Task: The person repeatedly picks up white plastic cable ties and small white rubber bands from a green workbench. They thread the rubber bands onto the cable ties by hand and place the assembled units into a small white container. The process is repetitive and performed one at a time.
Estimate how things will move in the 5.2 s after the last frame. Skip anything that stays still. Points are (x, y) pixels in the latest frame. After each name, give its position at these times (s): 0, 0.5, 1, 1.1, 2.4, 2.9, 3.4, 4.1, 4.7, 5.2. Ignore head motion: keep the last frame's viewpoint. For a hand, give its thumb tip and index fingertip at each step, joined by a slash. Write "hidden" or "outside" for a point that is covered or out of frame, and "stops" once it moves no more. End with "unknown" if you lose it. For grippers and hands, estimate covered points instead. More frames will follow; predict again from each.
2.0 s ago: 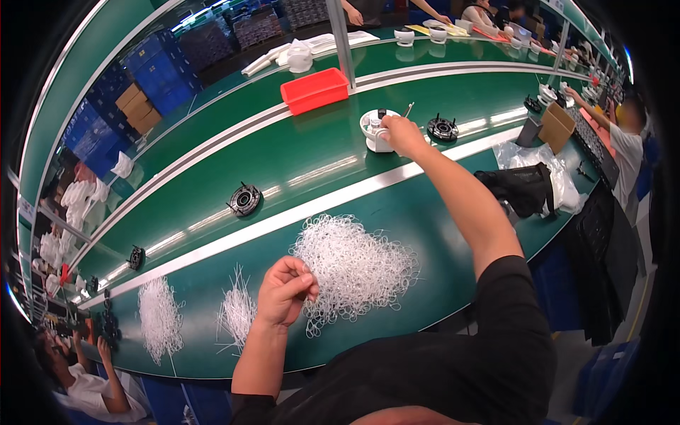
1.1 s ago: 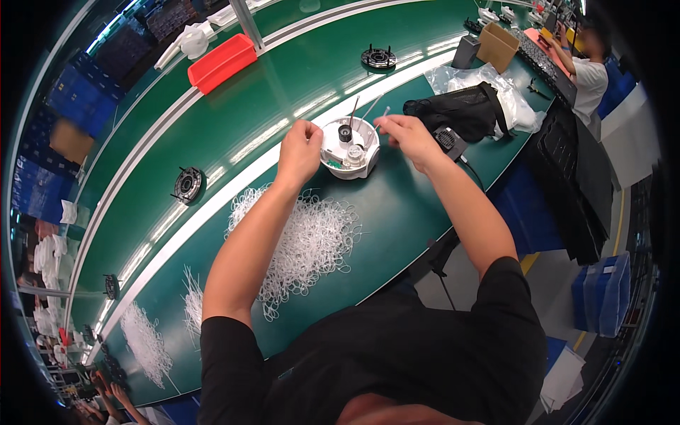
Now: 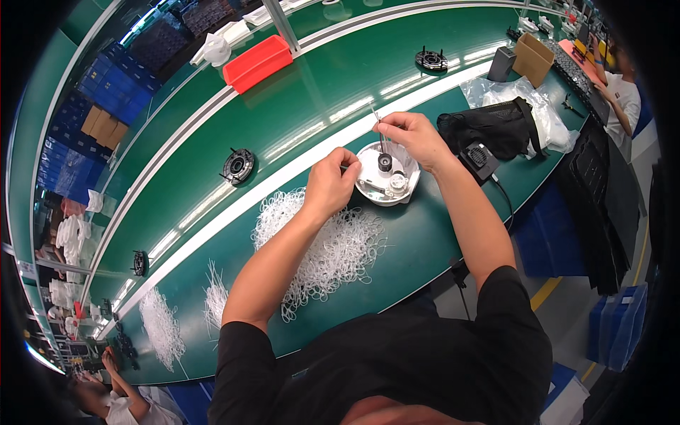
white round motor housing with wires: (386, 173) (388, 170) (391, 170) (392, 170) (390, 170) (378, 168) (231, 142) (198, 208) stops
white cable tie: (357, 159) (346, 124) (371, 134) (371, 134) (368, 145) hidden hidden hidden hidden hidden
left hand: (357, 164)/(353, 164) (343, 130)/(341, 123) (368, 138)/(366, 135) (368, 138)/(365, 137) (355, 151)/(352, 149) (352, 161)/(353, 166) (231, 142)/(237, 143) (214, 280)/(210, 282) (251, 323)/(246, 319) (259, 329)/(255, 326)
right hand: (380, 128)/(376, 130) (373, 132)/(370, 136) (375, 136)/(372, 138) (376, 133)/(371, 135) (387, 155)/(387, 147) (400, 113)/(396, 116) (394, 121)/(394, 117) (400, 127)/(398, 118) (402, 130)/(401, 124) (402, 129)/(400, 124)

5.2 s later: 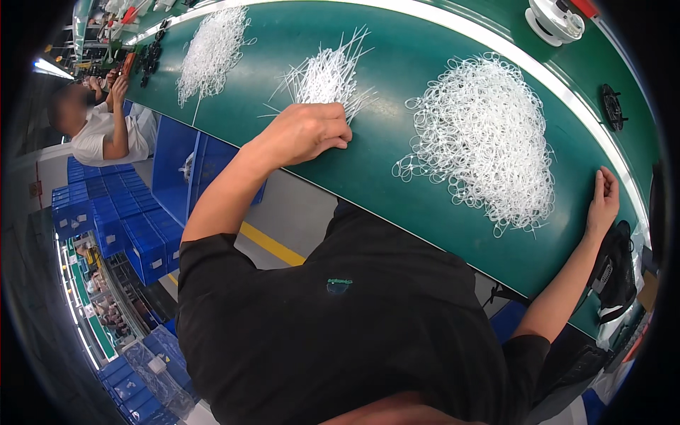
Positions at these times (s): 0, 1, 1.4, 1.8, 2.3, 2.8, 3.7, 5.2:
white cable tie: (347, 138) (325, 70) (427, 59) (476, 106) (472, 109) (473, 111) (471, 111) hidden
left hand: (342, 144)/(343, 137) (317, 66)/(319, 62) (418, 58)/(423, 52) (462, 102)/(465, 94) (459, 101)/(459, 96) (463, 105)/(462, 99) (461, 103)/(460, 97) (348, 90)/(339, 90)
right hand: (600, 173)/(601, 167) (615, 176)/(617, 169) (495, 123)/(512, 92) (486, 113)/(496, 101) (481, 118)/(484, 110) (482, 119)/(483, 112) (480, 120)/(482, 114) (502, 113)/(506, 106)

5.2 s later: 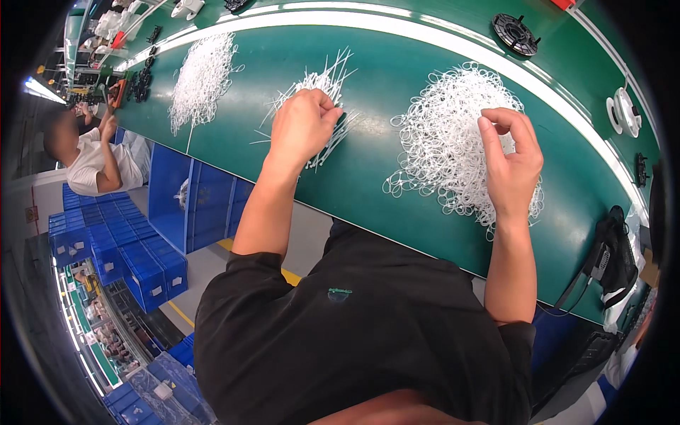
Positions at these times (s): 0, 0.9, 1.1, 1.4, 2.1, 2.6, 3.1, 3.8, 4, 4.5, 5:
white cable tie: hidden (341, 98) (336, 79) (348, 72) (451, 129) (444, 124) (449, 127) hidden hidden hidden hidden
left hand: (336, 111)/(326, 112) (338, 100)/(333, 97) (334, 80)/(332, 81) (344, 71)/(344, 68) (441, 130)/(441, 124) (434, 115)/(434, 110) (440, 132)/(443, 125) (343, 108)/(335, 105) (339, 113)/(333, 112) stops
right hand: (483, 121)/(487, 114) (477, 126)/(479, 121) (471, 129)/(474, 123) (453, 138)/(461, 126) (461, 132)/(472, 118) (454, 134)/(453, 127) (459, 131)/(463, 124) (482, 125)/(485, 120) (478, 127)/(482, 122) (477, 127)/(479, 124) (473, 129)/(476, 126)

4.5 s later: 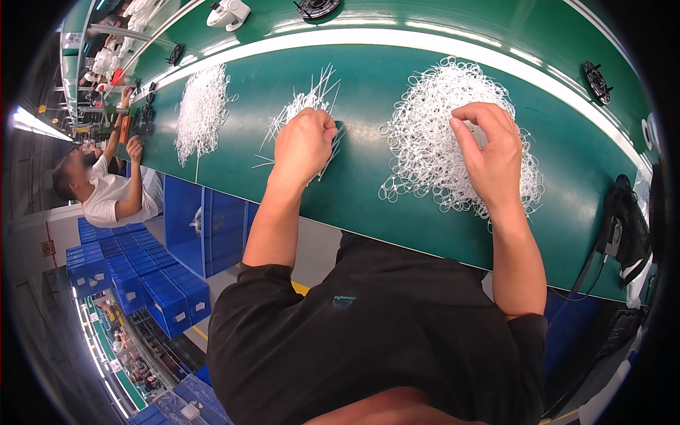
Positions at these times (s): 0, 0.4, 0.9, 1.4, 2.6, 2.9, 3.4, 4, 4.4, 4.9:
white cable tie: hidden (339, 125) (327, 89) (419, 115) (430, 124) (430, 122) hidden hidden hidden hidden
white cable tie: hidden hidden hidden hidden hidden hidden hidden hidden (328, 90) (316, 77)
left hand: (330, 131)/(326, 128) (333, 128)/(330, 128) (326, 92)/(326, 92) (403, 103)/(408, 101) unknown
right hand: (460, 121)/(462, 117) (456, 124)/(459, 120) (455, 124)/(458, 119) (430, 142)/(432, 127) (441, 134)/(441, 129) (440, 130)/(441, 127) (456, 125)/(458, 120) (461, 121)/(463, 116) (459, 122)/(461, 118) (457, 123)/(458, 119)

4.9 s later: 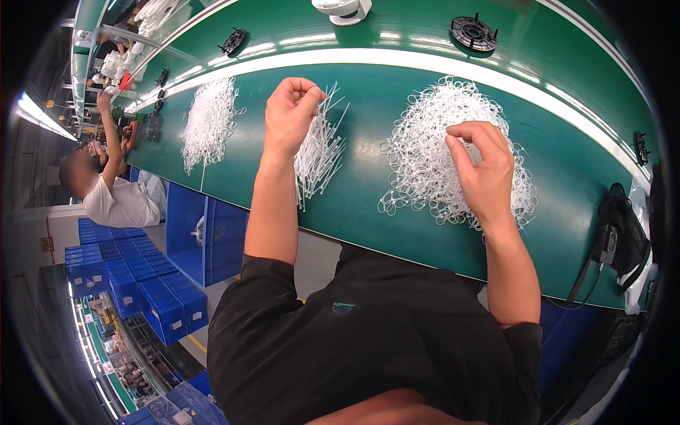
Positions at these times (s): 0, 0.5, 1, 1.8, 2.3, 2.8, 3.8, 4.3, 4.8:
white cable tie: (321, 95) (330, 93) (311, 88) (425, 140) (435, 139) (435, 138) (433, 144) (436, 142) (455, 143)
left hand: (318, 91)/(315, 88) (326, 93)/(323, 82) (305, 82)/(304, 71) (425, 131)/(421, 118) (426, 137)/(422, 128) (429, 141)/(427, 135) (429, 150)/(430, 145) (431, 148)/(430, 137) (443, 145)/(451, 135)
right hand: (452, 139)/(453, 136) (450, 141)/(452, 135) (448, 142)/(451, 132) (426, 156)/(434, 144) (445, 145)/(456, 130) (445, 141)/(453, 132) (439, 144)/(445, 143) (442, 146)/(449, 140) (464, 151)/(471, 141)

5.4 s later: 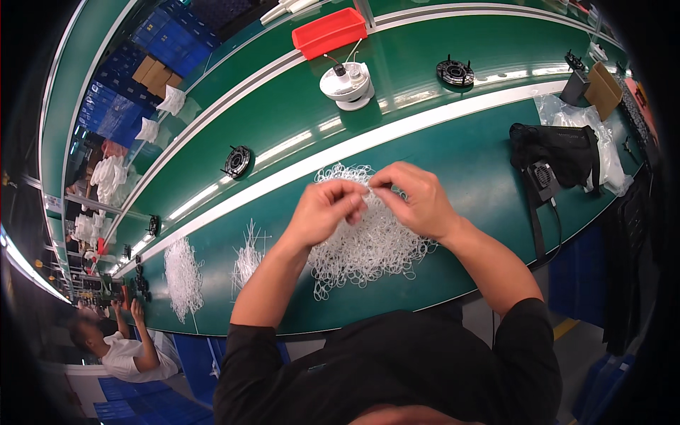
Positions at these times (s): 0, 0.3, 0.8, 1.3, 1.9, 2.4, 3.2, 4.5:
white round motor housing with wires: (347, 85) (347, 85) (372, 95) (437, 167) (430, 172) (429, 172) (428, 168) (388, 79)
white cable tie: (369, 189) (324, 101) hidden hidden (408, 112) (426, 133) (434, 138) hidden
left hand: (356, 193)/(360, 193) (323, 91)/(329, 103) (362, 102)/(368, 104) (420, 160)/(421, 164) (407, 115)/(403, 107) (424, 137)/(421, 133) (424, 146)/(423, 143) (381, 82)/(386, 90)
right hand: (381, 188)/(382, 182) (415, 150)/(418, 141) (454, 118)/(448, 118) (444, 128)/(443, 126) (433, 133)/(428, 132) (433, 132)/(427, 123) (447, 134)/(444, 136) (458, 129)/(459, 128)

